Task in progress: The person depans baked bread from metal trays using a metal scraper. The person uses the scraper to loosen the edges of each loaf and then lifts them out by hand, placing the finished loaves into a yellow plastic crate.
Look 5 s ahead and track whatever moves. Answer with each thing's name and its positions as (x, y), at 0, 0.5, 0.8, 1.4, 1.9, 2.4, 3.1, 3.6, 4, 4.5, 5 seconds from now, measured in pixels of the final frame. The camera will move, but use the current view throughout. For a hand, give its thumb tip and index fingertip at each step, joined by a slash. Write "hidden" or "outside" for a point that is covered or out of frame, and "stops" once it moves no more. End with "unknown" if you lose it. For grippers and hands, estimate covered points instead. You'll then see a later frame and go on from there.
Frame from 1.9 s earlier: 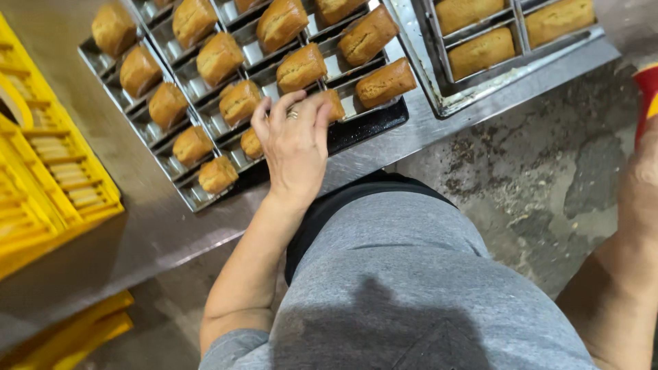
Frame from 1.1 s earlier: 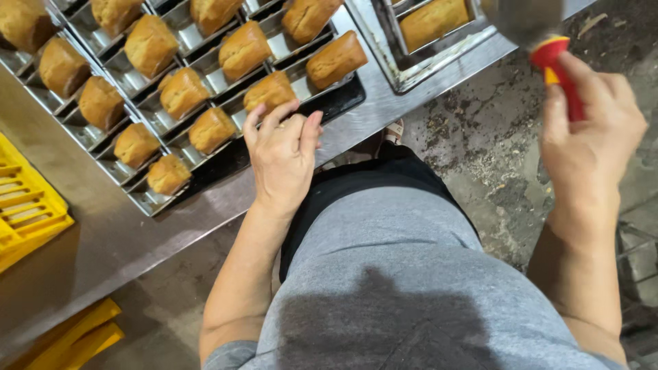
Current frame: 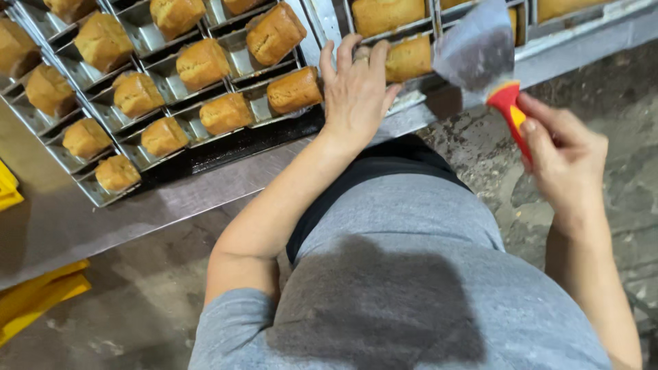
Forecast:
metal scraper with red and yellow handle: (500, 90) (519, 97) (487, 60) (476, 59) (421, 75) (441, 43) (426, 91) (486, 53) (495, 64) (513, 65) (511, 68)
small golden bread loaf: (406, 59) (406, 59) (406, 59) (406, 59) (406, 59) (406, 59) (406, 59) (406, 59) (381, 60) (341, 59) (341, 59)
left hand: (397, 87)/(385, 43) (369, 90)/(348, 52) (335, 101)/(314, 69) (338, 107)/(322, 109) (318, 120)/(308, 124) (314, 127)/(305, 125) (315, 124)/(306, 121) (353, 95)/(335, 69) (392, 79)/(382, 32) (425, 88)/(383, 6) (394, 81)/(380, 32)
right hand: (523, 120)/(522, 100) (541, 133)/(542, 108) (521, 99)/(525, 70) (518, 87)/(511, 63) (462, 91)/(446, 63) (495, 52)/(466, 33) (463, 105)/(438, 93) (528, 99)/(524, 73) (527, 99)/(530, 79) (542, 104)/(546, 81) (538, 107)/(545, 84)

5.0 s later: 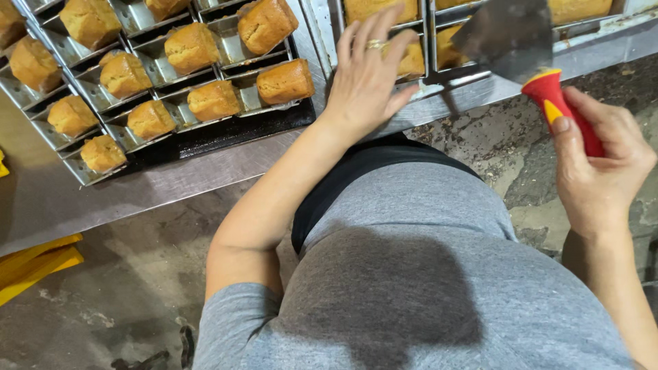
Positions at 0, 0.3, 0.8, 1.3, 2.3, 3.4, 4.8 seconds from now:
metal scraper with red and yellow handle: (539, 79) (517, 67) (502, 11) (481, 5) outside outside (501, 12)
small golden bread loaf: (409, 60) (409, 60) (409, 60) (372, 60) (428, 49) stops
small golden bread loaf: (375, 10) (375, 10) (375, 10) (375, 10) (375, 10) outside outside
left hand: (415, 84)/(406, 34) (372, 77)/(351, 29) (371, 103)/(351, 70) (367, 95)/(350, 70) (341, 108)/(324, 106) outside outside
right hand: (563, 119)/(572, 98) (548, 108)/(554, 87) (554, 37)/(551, 12) (536, 15)/outside outside (526, 51)/(524, 3) (547, 53)/(557, 8)

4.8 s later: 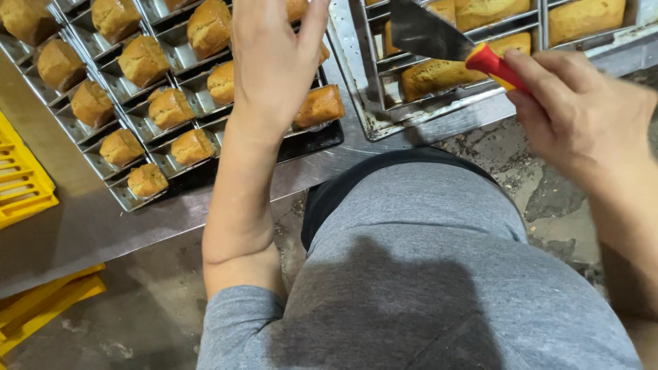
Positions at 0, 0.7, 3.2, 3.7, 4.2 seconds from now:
metal scraper with red and yellow handle: (476, 56) (469, 53) outside outside outside
small golden bread loaf: hidden (377, 9) outside outside outside
left hand: (321, 1)/outside (296, 32)/(270, 10) (435, 12)/outside unknown
right hand: (519, 87)/(519, 53) (544, 82)/(498, 50) (583, 33)/(582, 10) outside outside

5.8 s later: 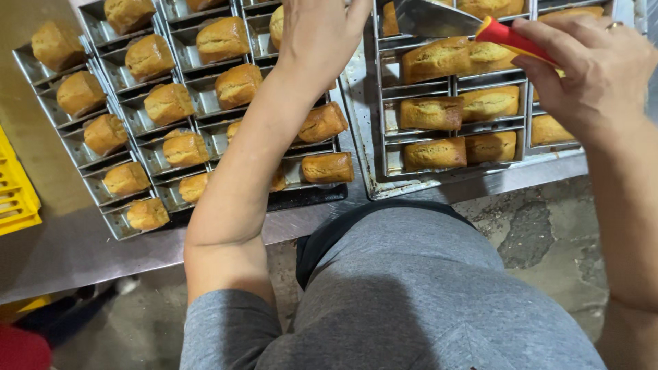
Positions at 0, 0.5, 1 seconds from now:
metal scraper with red and yellow handle: (484, 29) (477, 28) outside
right hand: (535, 62)/(535, 36) (534, 52)/(522, 35) (579, 50)/(586, 23)

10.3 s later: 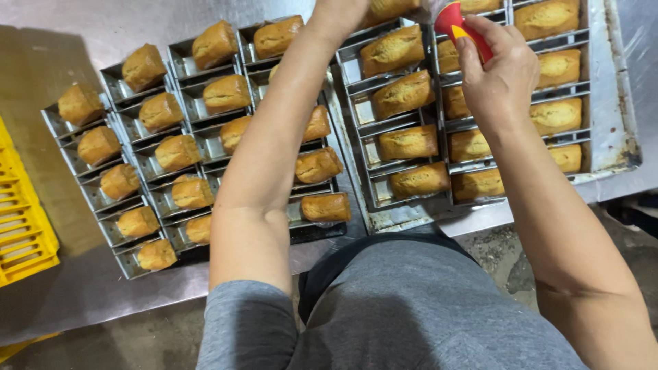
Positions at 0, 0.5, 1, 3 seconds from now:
metal scraper with red and yellow handle: (446, 14) (508, 32) (602, 117) (525, 134)
small golden bread loaf: (479, 185) (479, 185) (479, 185) (465, 140)
right hand: (466, 41)/(471, 22) (519, 51)/(521, 31) (594, 167)/(612, 149) (535, 173)/(545, 149)

